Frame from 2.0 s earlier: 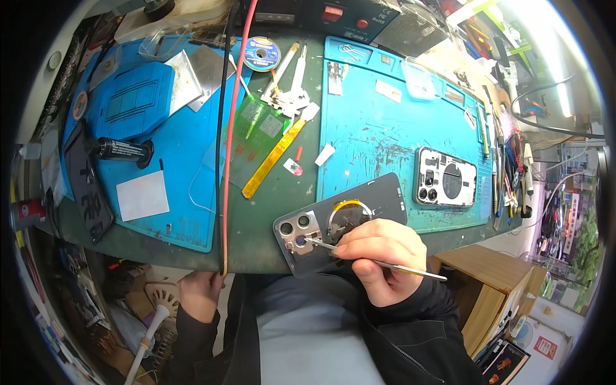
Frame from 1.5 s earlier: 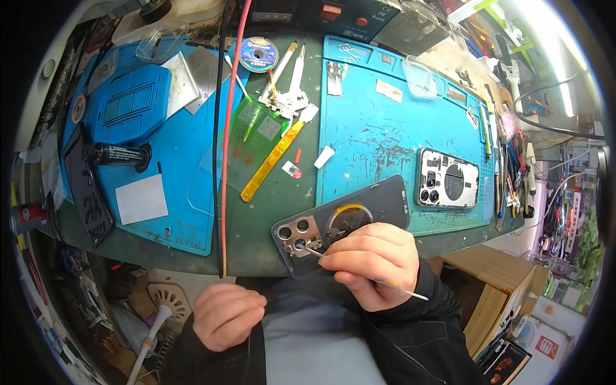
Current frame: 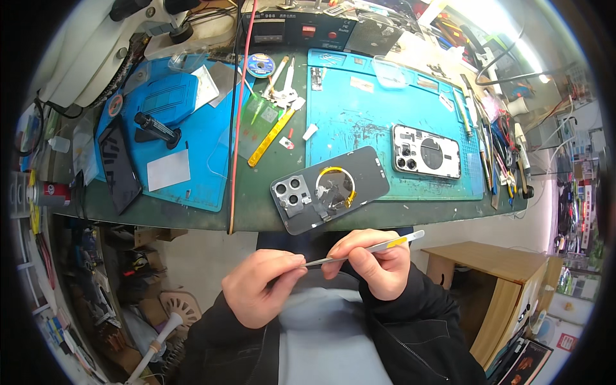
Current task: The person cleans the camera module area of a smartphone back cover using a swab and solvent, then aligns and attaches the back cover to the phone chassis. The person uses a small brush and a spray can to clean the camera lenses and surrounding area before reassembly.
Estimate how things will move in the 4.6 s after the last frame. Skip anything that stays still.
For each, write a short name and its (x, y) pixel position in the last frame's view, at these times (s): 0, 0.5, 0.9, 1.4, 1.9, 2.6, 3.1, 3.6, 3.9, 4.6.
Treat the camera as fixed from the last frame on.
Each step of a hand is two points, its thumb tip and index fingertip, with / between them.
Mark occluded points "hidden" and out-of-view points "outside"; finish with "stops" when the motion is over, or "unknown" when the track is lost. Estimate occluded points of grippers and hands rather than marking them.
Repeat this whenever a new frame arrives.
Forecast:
grey phone back cover: (330, 190) (330, 190) (330, 190) (330, 190) (330, 190) (330, 190) (330, 190) (330, 190) (330, 190) (372, 257)
metal tweezers with yellow label: (366, 250) (367, 277) (356, 265) (335, 281) (309, 301) (191, 178) (192, 154) stops
small round bluish lens piece: hidden (299, 263) (292, 257) (277, 276) hidden hidden hidden hidden hidden hidden
left hand: (304, 273)/(295, 252) (272, 268)/(276, 258) (270, 271)/(261, 243) (285, 280)/(288, 263) (246, 278)/(245, 279) (226, 274)/(232, 275) (256, 263)/(263, 287) (361, 279)/(360, 273) (288, 236)/(231, 165) (332, 295)/(344, 230)
right hand: (353, 257)/(333, 256) (350, 273)/(336, 269) (345, 263)/(328, 259) (323, 279)/(309, 276) (327, 288)/(297, 292) (219, 173)/(219, 165) (277, 296)/(287, 284) (411, 243)/(409, 248) (420, 200)/(420, 208) (381, 293)/(405, 238)

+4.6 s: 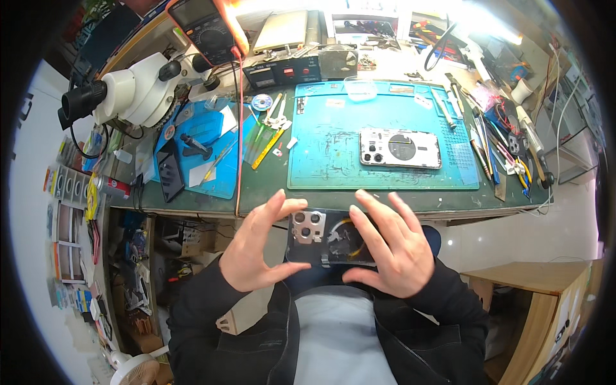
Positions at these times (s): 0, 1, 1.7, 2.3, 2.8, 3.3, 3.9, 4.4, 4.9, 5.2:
grey phone back cover: (345, 238) (334, 260) (333, 268) (331, 270) (328, 256) (331, 212) (340, 186) (364, 170) (354, 170) (354, 170)
left hand: (305, 266)/(283, 187) (300, 247)/(299, 236) (293, 242)/(295, 240) (308, 259)/(296, 244) (274, 224)/(269, 213) (302, 243)/(312, 180) (306, 213)/(317, 145) (327, 199)/(331, 141) (253, 240)/(252, 232) (279, 264)/(272, 252)
right hand: (356, 276)/(360, 211) (379, 250)/(309, 277) (376, 250)/(309, 282) (373, 256)/(308, 284) (340, 295)/(334, 238) (348, 249)/(344, 169) (406, 152)/(407, 103) (500, 171)/(503, 168) (457, 170)/(464, 176) (309, 231)/(302, 226)

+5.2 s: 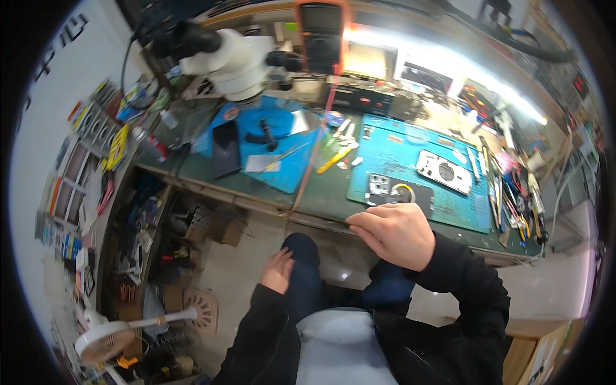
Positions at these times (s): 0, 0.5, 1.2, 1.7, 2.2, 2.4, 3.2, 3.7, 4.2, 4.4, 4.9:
metal tweezers with yellow label: (283, 157) (241, 192) (178, 251) (164, 292) (162, 298) (162, 302) outside outside outside outside outside
left hand: (294, 267)/(290, 255) (269, 328)/(257, 316) outside outside outside outside outside outside outside outside outside
right hand: (364, 234)/(361, 228) (324, 123)/(315, 118) (181, 238)/(168, 225) (165, 281)/(169, 275) (163, 288)/(167, 282) (162, 291)/(167, 288) outside/(144, 384) outside outside outside outside

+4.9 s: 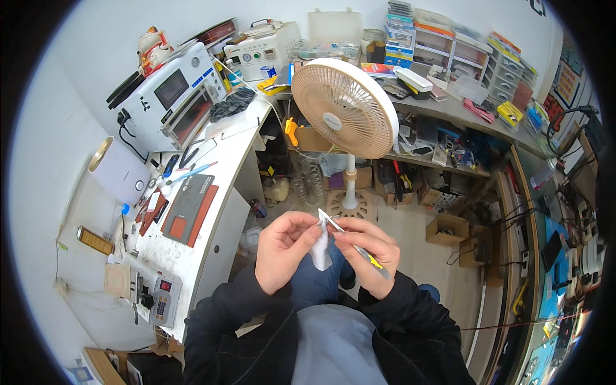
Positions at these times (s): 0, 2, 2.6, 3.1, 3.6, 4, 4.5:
metal tweezers with yellow label: (354, 245) (480, 304) (496, 342) (478, 307) (474, 295) (472, 294) (496, 350)
small white cleaning cloth: (321, 243) (488, 305) (516, 341) (488, 294) (479, 280) (476, 279) (494, 334)
yellow spray can: (95, 241) (214, 188) (459, 286) (440, 270) (438, 265) (438, 264) (531, 213)
left hand: (316, 232)/(317, 220) (376, 219)/(337, 99) (473, 307)/(499, 293) (452, 282)/(477, 269) (446, 275)/(470, 259) (445, 274)/(468, 258) (545, 212)/(546, 167)
right hand: (340, 244)/(336, 233) (473, 294)/(478, 287) (495, 329)/(504, 323) (474, 294)/(480, 285) (469, 282)/(474, 274) (467, 281)/(472, 272) (492, 341)/(500, 335)

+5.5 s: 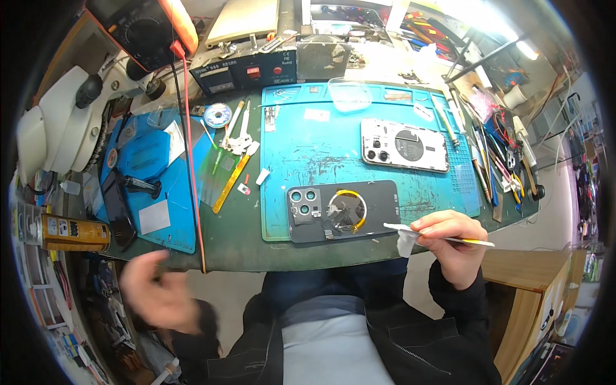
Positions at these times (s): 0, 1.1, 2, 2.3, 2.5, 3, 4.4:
metal tweezers with yellow label: (441, 236) (360, 218) (355, 215) (353, 217) (351, 216) (352, 214) (364, 211)
small white cleaning cloth: (405, 239) (311, 201) (307, 201) (306, 202) (305, 201) (306, 199) (323, 198)
left hand: (168, 282)/(142, 263) (308, 252)/(300, 224) stops
right hand: (419, 240)/(423, 234) (341, 217)/(325, 202) (337, 219)/(321, 203) (336, 221)/(320, 205) (334, 221)/(319, 204) (333, 213)/(319, 202) (345, 211)/(334, 205)

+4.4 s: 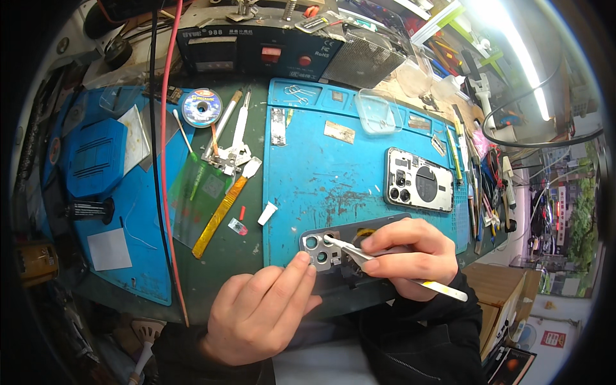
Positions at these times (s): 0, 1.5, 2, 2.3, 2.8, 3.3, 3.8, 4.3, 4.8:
metal tweezers with yellow label: (397, 270) (373, 284) (370, 284) (368, 285) (367, 284) (370, 283) (371, 283) (368, 280) (393, 274)
right hand: (367, 262)/(367, 265) (360, 276)/(342, 265) (362, 277)/(341, 265) (362, 277)/(340, 264) (361, 278)/(339, 264) (363, 277)/(342, 264) (363, 278)/(343, 265) (362, 279)/(341, 265) (372, 270)/(359, 259)

